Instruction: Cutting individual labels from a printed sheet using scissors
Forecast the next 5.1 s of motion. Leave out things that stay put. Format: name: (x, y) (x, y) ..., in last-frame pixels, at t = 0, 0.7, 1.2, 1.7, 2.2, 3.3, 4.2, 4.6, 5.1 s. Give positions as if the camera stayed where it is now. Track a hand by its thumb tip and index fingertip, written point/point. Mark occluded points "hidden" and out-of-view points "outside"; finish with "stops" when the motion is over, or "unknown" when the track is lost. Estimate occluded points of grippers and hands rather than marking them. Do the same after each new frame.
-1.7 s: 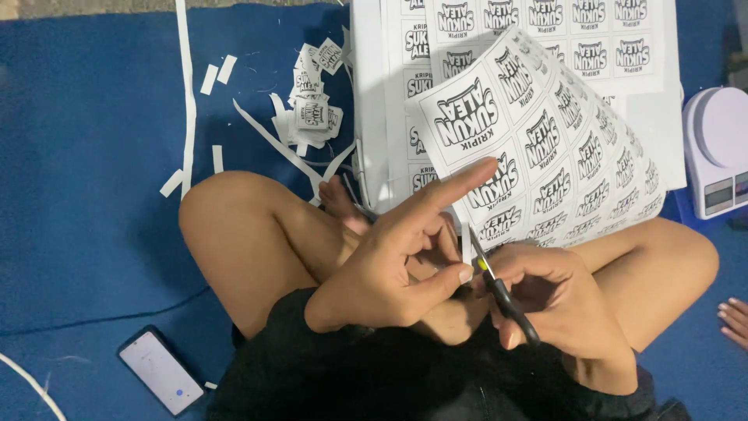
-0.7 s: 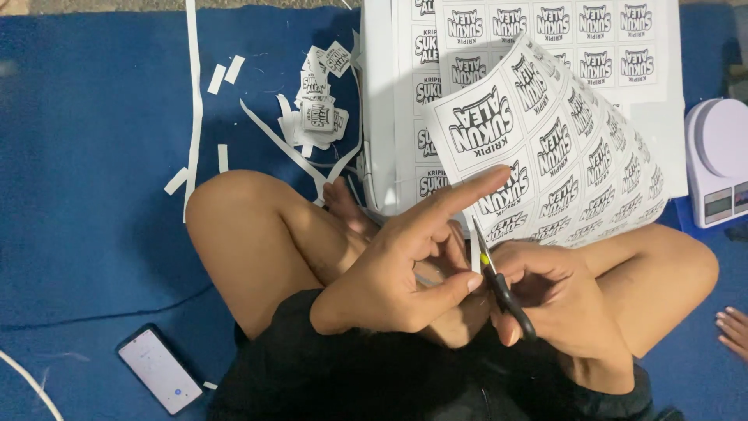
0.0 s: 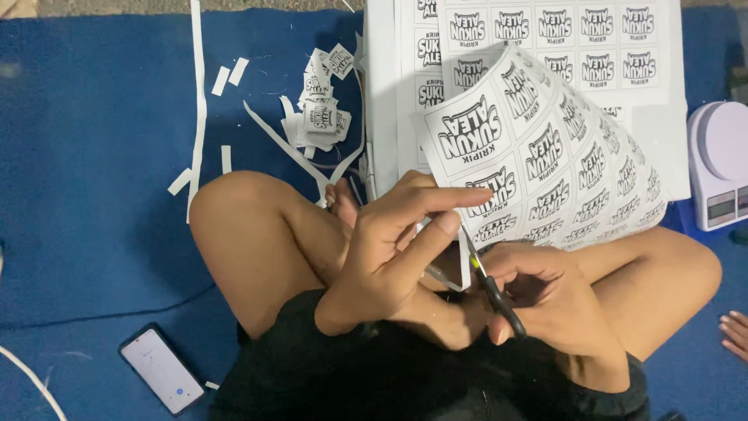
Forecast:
black scissors with yellow pivot: (485, 280) (482, 279) (483, 274) (485, 276) (484, 284) (484, 282) (587, 415) (720, 392) (638, 290)
printed label sheet: (549, 156) (542, 157) (542, 161) (541, 161) (539, 160) (539, 165) (693, 199) outside (604, 78)
thin white paper offcut strip: (464, 267) (458, 261) (463, 264) (469, 266) (466, 269) (467, 275) (577, 262) (747, 307) hidden
left hand: (454, 219)/(482, 193) (448, 217)/(466, 178) (451, 225)/(475, 181) (456, 232)/(475, 181) (446, 217)/(470, 189) (443, 227)/(466, 194) (592, 119)/outside (621, 58)/outside (521, 242)/(502, 236)
right hand: (489, 334)/(484, 299) (483, 334)/(466, 291) (494, 330)/(479, 296) (490, 326)/(480, 294) (495, 338)/(472, 296) (495, 338)/(482, 301) outside/(540, 388) outside/(618, 269) (694, 344)/(597, 221)

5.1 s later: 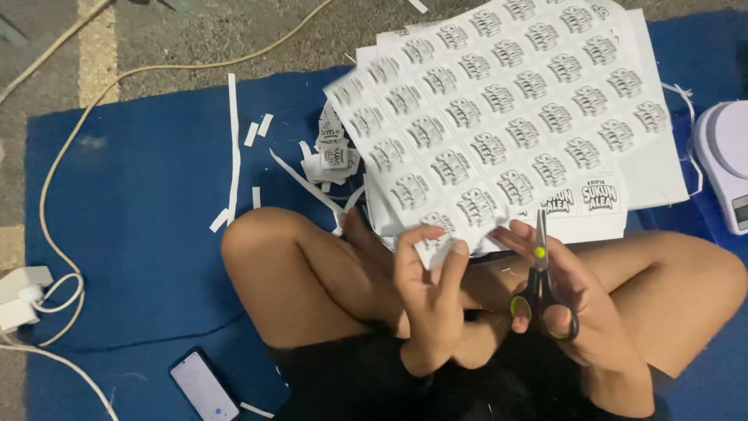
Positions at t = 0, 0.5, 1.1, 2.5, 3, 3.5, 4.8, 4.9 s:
black scissors with yellow pivot: (541, 275) (558, 210) (533, 195) (581, 305) (516, 298) (527, 300) (524, 292) (524, 291)
printed label sheet: (497, 105) (482, 125) (425, 134) (454, 174) (440, 162) (448, 166) (440, 168) (440, 168)
left hand: (453, 242)/(440, 239) (513, 281)/(519, 255) (472, 291)/(501, 294) (522, 243)/(522, 289) (505, 248)/(499, 263) (511, 253)/(512, 277) (511, 257)/(533, 256) (511, 257)/(536, 258)
right hand: (566, 312)/(519, 220) (561, 245)/(536, 178) (546, 230)/(498, 180) (569, 350)/(561, 296) (524, 320)/(487, 303) (525, 327)/(505, 300) (523, 322)/(500, 293) (523, 319)/(500, 293)

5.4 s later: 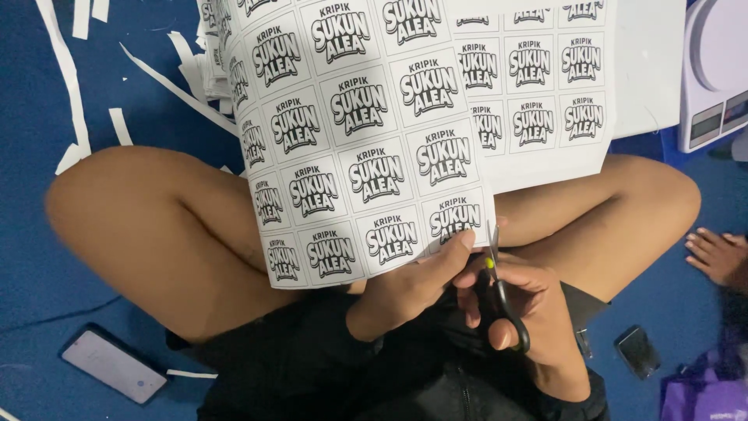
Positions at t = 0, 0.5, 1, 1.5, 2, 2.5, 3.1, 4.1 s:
black scissors with yellow pivot: (492, 282) (491, 282) (480, 279) (479, 274) (482, 271) (482, 267) (481, 258) (482, 249)
printed label sheet: (356, 105) (355, 108) (346, 115) (346, 114) (349, 120) (350, 122) (346, 126) (349, 139)
left hand: (472, 236)/(486, 221) (471, 234)/(486, 217) (470, 231)/(490, 228) (469, 233)/(484, 230) (472, 238)/(493, 233) (476, 241)/(495, 236) (468, 244)/(485, 218) (466, 251)/(488, 242)
right hand: (503, 338)/(462, 284) (490, 340)/(467, 295) (493, 334)/(456, 293) (482, 324)/(458, 291) (491, 323)/(467, 303) (494, 316)/(472, 306) (487, 307)/(466, 296) (488, 302)/(466, 279)

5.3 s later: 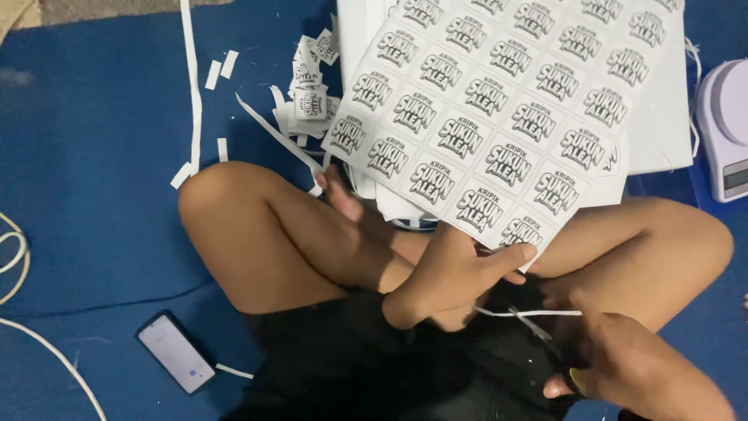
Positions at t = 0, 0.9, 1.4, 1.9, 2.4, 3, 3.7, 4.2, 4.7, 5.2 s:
black scissors with yellow pivot: (554, 349) (633, 315) (580, 277) (541, 329) (518, 322) (509, 298) (505, 291) (505, 288) (503, 290) (500, 293)
printed label sheet: (508, 99) (535, 79) (535, 79) (549, 96) (560, 115) (557, 114) (552, 114) stops
thin white paper offcut strip: (532, 312) (465, 238) (379, 212) stops
left hand: (531, 248)/(527, 225) (453, 259)/(446, 268) (499, 262)/(501, 253) (480, 196)/(434, 152) (484, 203)/(492, 176) (482, 234)/(478, 162) (477, 236)/(473, 159) (477, 234)/(471, 158) (477, 236)/(470, 162) (474, 226)/(477, 174)
right hand: (551, 393)/(543, 305) (607, 344)/(624, 266) (588, 315)/(547, 236) (546, 377)/(508, 273) (537, 368)/(485, 324) (517, 343)/(474, 301) (510, 336)/(473, 294) (513, 335)/(476, 299) (506, 337)/(481, 306) (501, 341)/(471, 294)

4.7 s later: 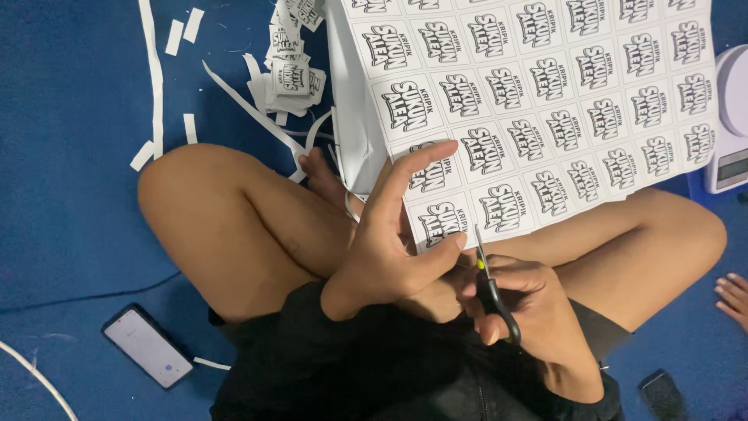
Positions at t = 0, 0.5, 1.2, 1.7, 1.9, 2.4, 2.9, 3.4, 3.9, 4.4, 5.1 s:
black scissors with yellow pivot: (485, 284) (483, 288) (483, 282) (485, 280) (484, 279) (487, 269) (484, 262) (487, 257) (482, 253) (479, 270) (502, 276)
left hand: (458, 230)/(451, 149) (455, 218)/(458, 162) (462, 225)/(462, 158) (462, 224)/(463, 157) (463, 224)/(464, 155) (465, 229)/(469, 164) (466, 230)/(468, 162) (467, 230)/(470, 160) (467, 227)/(467, 160) (461, 214)/(462, 160) (459, 203)/(463, 154)
right hand: (489, 335)/(463, 300) (483, 339)/(452, 289) (495, 331)/(456, 290) (492, 332)/(467, 300) (490, 331)/(468, 301) (503, 318)/(463, 282) (499, 313)/(477, 299) (501, 311)/(482, 297) (481, 292)/(466, 282) (474, 323)/(451, 283) (499, 312)/(472, 284)

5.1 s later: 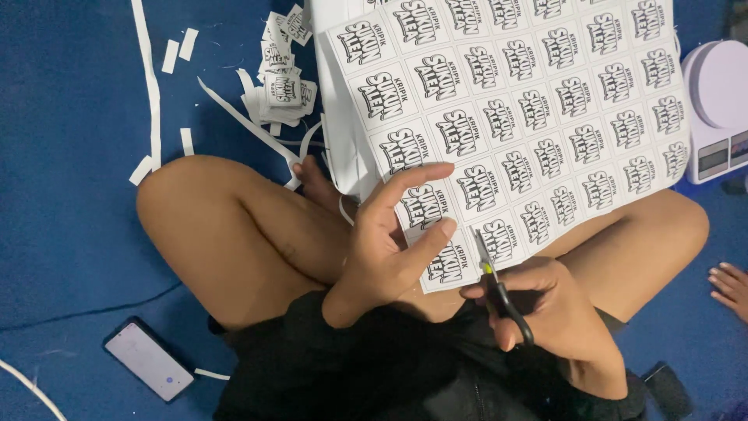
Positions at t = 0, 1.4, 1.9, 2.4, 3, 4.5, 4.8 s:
black scissors with yellow pivot: (493, 287) (488, 261) (486, 261) (484, 261) (477, 289) (490, 266) (494, 268)
printed label sheet: (514, 123) (518, 118) (517, 121) (519, 122) (515, 119) (531, 118) (530, 124)
left hand: (448, 218)/(449, 171) (459, 229)/(460, 169) (458, 230)/(460, 171) (458, 231)/(457, 169) (452, 221)/(452, 169) (456, 219)/(463, 172) (462, 231)/(468, 179)
right hand: (493, 322)/(465, 296) (492, 304)/(466, 221) (489, 304)/(462, 223) (484, 302)/(473, 197) (488, 337)/(458, 274) (509, 324)/(474, 292) (512, 314)/(470, 285)

